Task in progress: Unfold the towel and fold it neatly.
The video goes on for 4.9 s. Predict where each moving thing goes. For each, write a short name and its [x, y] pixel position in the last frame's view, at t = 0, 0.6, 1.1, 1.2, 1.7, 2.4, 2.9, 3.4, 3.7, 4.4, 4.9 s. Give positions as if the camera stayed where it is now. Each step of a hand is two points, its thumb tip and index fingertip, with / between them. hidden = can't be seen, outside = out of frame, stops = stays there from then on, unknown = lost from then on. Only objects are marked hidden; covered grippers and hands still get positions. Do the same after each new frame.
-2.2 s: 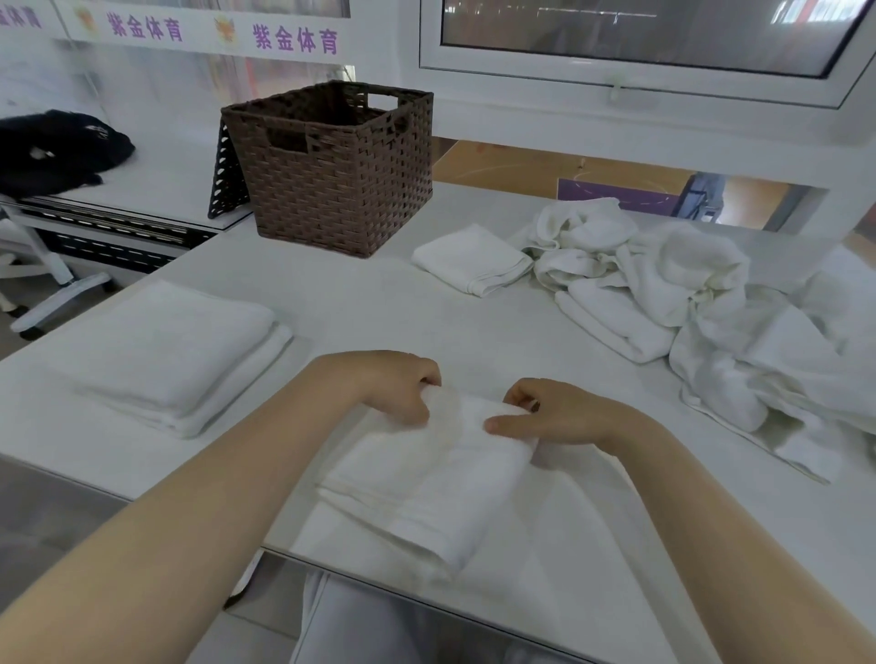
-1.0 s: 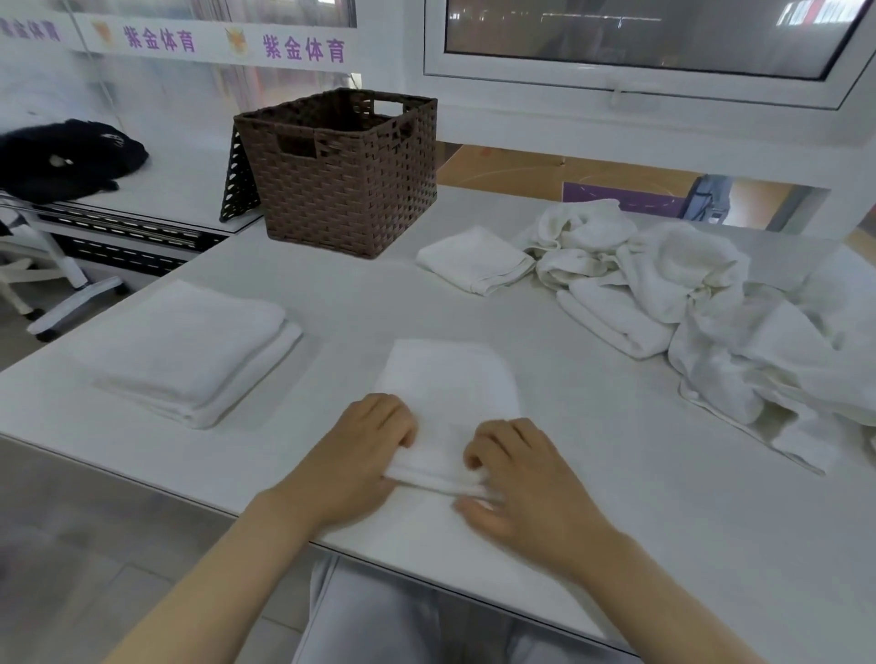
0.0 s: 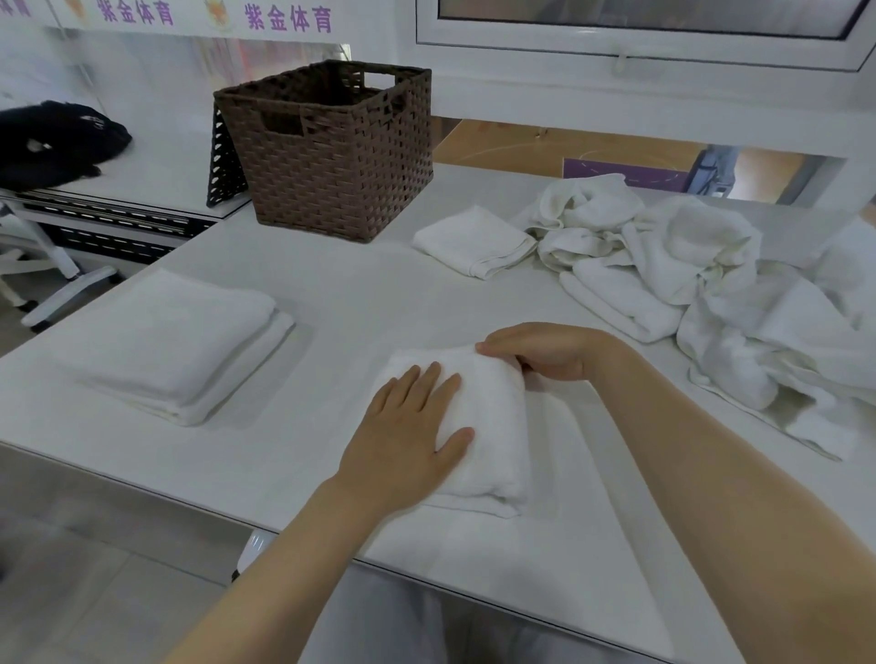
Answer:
white folded towel: [463, 427] [469, 428] [470, 440] [466, 440] [457, 436] [384, 378] [165, 274] [166, 303] [178, 304] [158, 308] [158, 308]
left hand: [466, 430]/[454, 373] [467, 429]/[460, 370] [456, 427]/[461, 378] [442, 414]/[444, 382] [423, 453]/[391, 404] [328, 382]/[335, 346] [82, 275]/[105, 242] [85, 314]/[126, 275] [135, 307]/[164, 285] [323, 316]/[322, 283] [408, 334]/[410, 312]
right hand: [474, 349]/[484, 368] [500, 344]/[496, 337] [488, 416]/[493, 370] [491, 417]/[504, 365] [489, 449]/[521, 394] [416, 382]/[440, 330] [169, 280]/[231, 247] [136, 322]/[186, 262] [157, 319]/[207, 287] [392, 369]/[407, 344] [472, 314]/[484, 286]

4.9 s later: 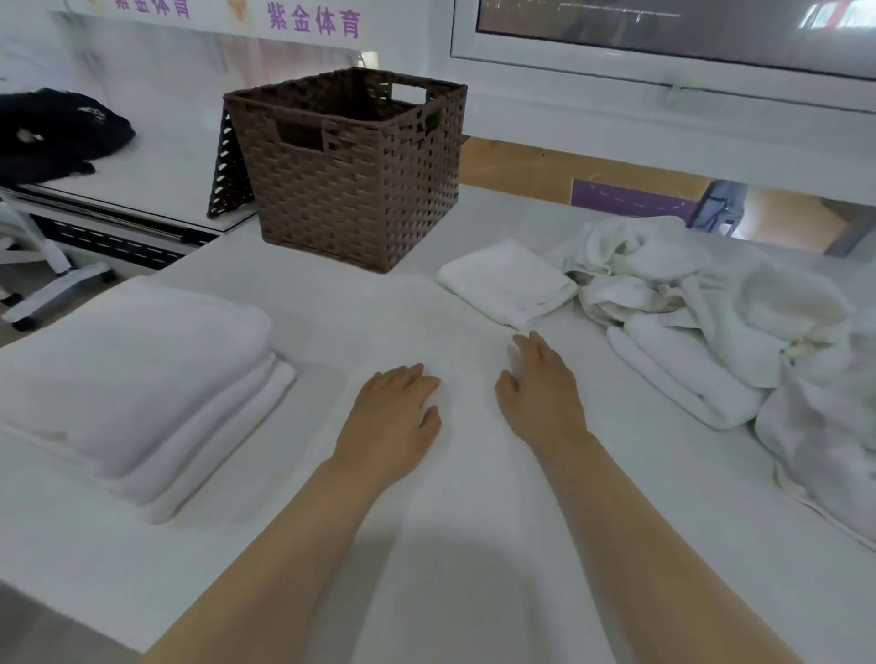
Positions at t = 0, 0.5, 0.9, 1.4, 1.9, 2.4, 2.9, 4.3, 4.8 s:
small white folded towel: [508, 282] [506, 278] [486, 340] [493, 487] [487, 546] [497, 557] [519, 555] [42, 315] [24, 336]
left hand: [433, 402]/[435, 371] [409, 388]/[419, 362] [388, 363]/[390, 330] [429, 438]/[436, 419] [397, 538]/[397, 483] [438, 566]/[383, 517] [489, 518]/[430, 442] [28, 322]/[70, 267] [36, 340]/[64, 264]
right hand: [507, 375]/[521, 341] [507, 318]/[508, 303] [532, 394]/[518, 368] [604, 498]/[560, 466] [506, 642]/[523, 538] [544, 594]/[554, 569] [520, 596]/[564, 495] [102, 326]/[160, 282] [105, 356]/[156, 317]

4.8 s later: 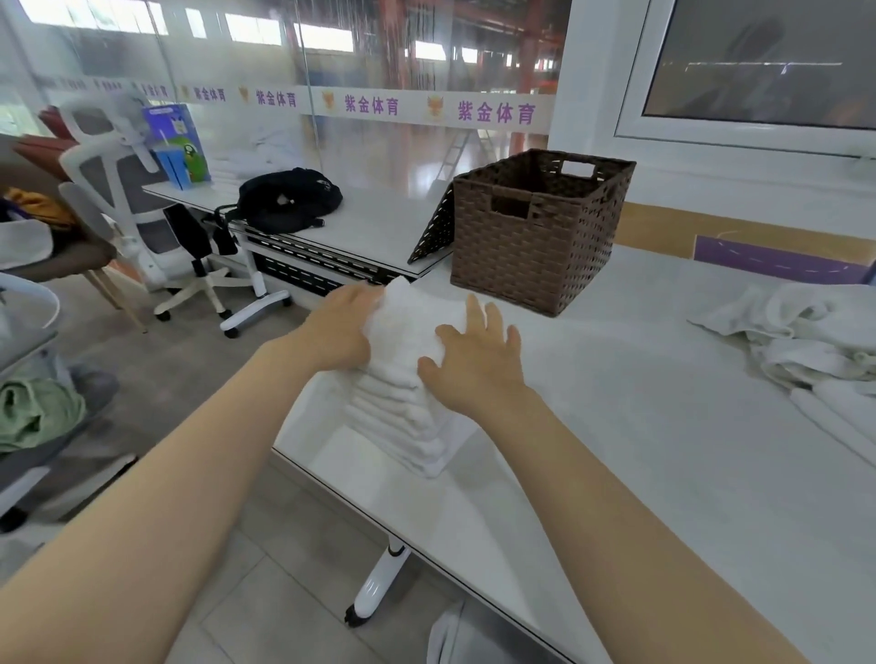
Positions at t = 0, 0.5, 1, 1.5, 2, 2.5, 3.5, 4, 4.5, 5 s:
small white folded towel: [408, 335] [447, 346] [480, 361] [743, 392] stops
white towel with gold lettering: outside outside outside outside outside outside [838, 543] [772, 513] [800, 519] [768, 519]
left hand: [366, 340]/[382, 293] [417, 347]/[403, 317] [493, 364]/[485, 338] [745, 545]/[733, 513] [812, 572]/[797, 518] [858, 579]/[811, 517] [778, 496]/[809, 490] [783, 492]/[776, 430] [840, 536]/[856, 547] [801, 518]/[837, 480]
right hand: [426, 354]/[442, 333] [434, 363]/[451, 333] [584, 438]/[588, 407] outside outside outside outside outside outside outside

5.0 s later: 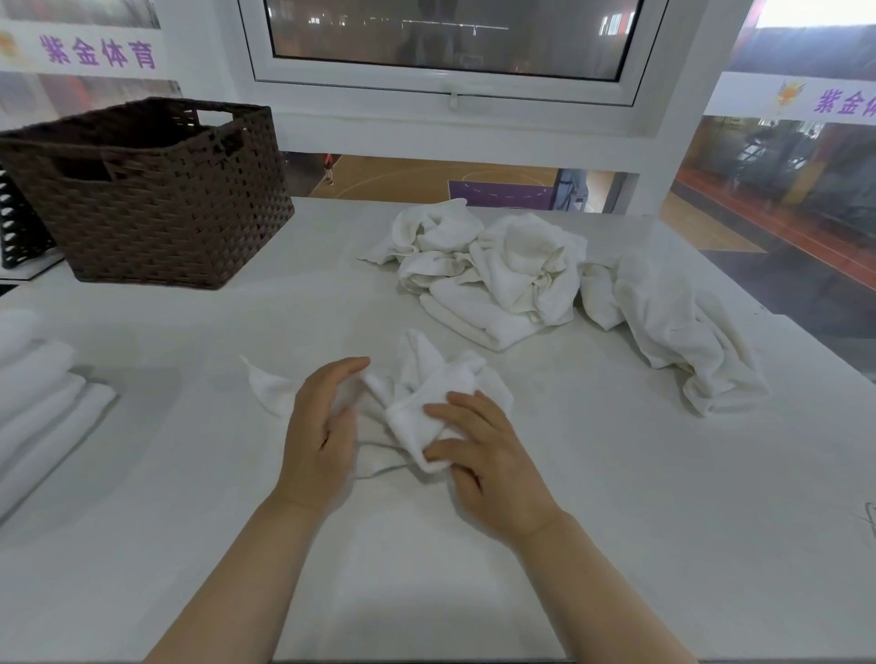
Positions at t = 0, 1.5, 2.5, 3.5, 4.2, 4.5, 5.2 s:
white towel with gold lettering: [411, 408] [434, 456] [424, 446] [425, 454] [419, 455] [421, 457] [414, 430]
left hand: [351, 410]/[372, 366] [315, 409]/[302, 388] [341, 401]/[365, 396] [369, 408]/[368, 389] [353, 398]/[354, 392] [357, 404]/[358, 402] [318, 329]/[323, 330]
right hand: [455, 448]/[428, 456] [513, 386]/[513, 420] [398, 375]/[397, 371] [394, 401]/[384, 389] [391, 406]/[375, 398] [390, 413]/[371, 408] [451, 383]/[429, 379]

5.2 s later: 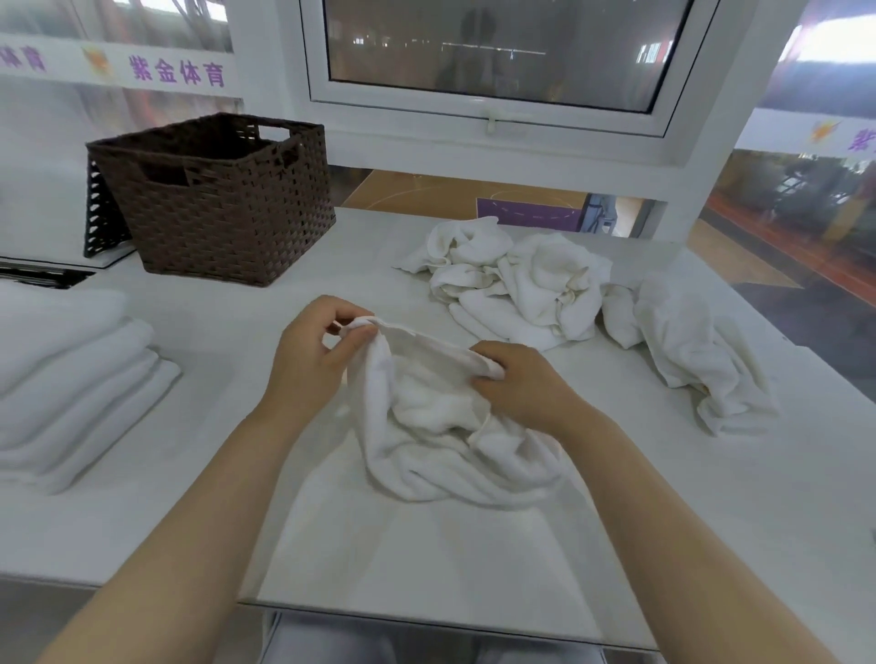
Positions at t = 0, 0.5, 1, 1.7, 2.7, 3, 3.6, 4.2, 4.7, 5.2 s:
white towel with gold lettering: [445, 418] [416, 319] [408, 438] [410, 461] [412, 463] [417, 431] [416, 309] [422, 265] [447, 324] [410, 311]
left hand: [367, 323]/[373, 323] [302, 168]/[308, 174] [366, 335]/[359, 344] [379, 400]/[371, 409] [374, 396]/[369, 406] [337, 343]/[336, 352] [281, 101]/[293, 123] [287, 32]/[288, 64] [316, 49]/[296, 111] [292, 77]/[315, 72]
right hand: [479, 380]/[460, 375] [551, 262]/[556, 247] [531, 401]/[494, 411] [525, 450]/[505, 449] [524, 435]/[535, 432] [567, 362]/[580, 355] [590, 238]/[632, 245] [647, 116]/[713, 145] [645, 109]/[698, 142] [639, 176]/[619, 196]

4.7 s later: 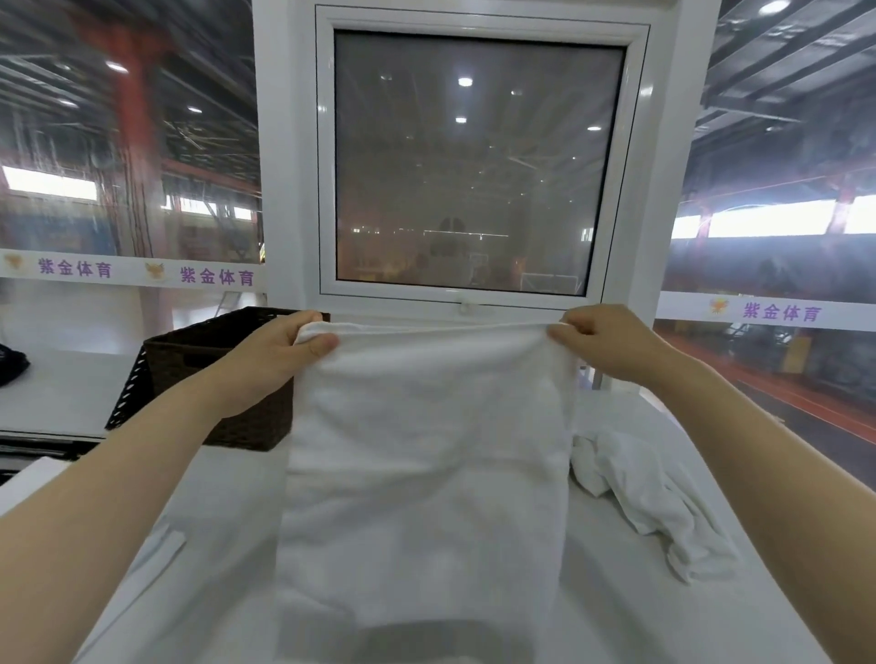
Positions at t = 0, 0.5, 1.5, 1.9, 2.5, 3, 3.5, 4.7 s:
white towel with gold lettering: [430, 486] [401, 477] [432, 502] [429, 415] [435, 610] [442, 616] [441, 594] [447, 587]
left hand: [350, 328]/[330, 347] [331, 332]/[346, 330] [335, 362]/[343, 364] [330, 336]/[305, 345] [310, 619]/[305, 630] [329, 561]/[333, 577] [363, 511]/[360, 525] [364, 517]/[353, 523]
right hand: [549, 334]/[584, 354] [555, 372]/[545, 385] [554, 349]/[554, 359] [548, 360]/[544, 330] outside/[598, 649] [549, 591]/[551, 582] [524, 524]/[523, 531] [534, 539]/[534, 539]

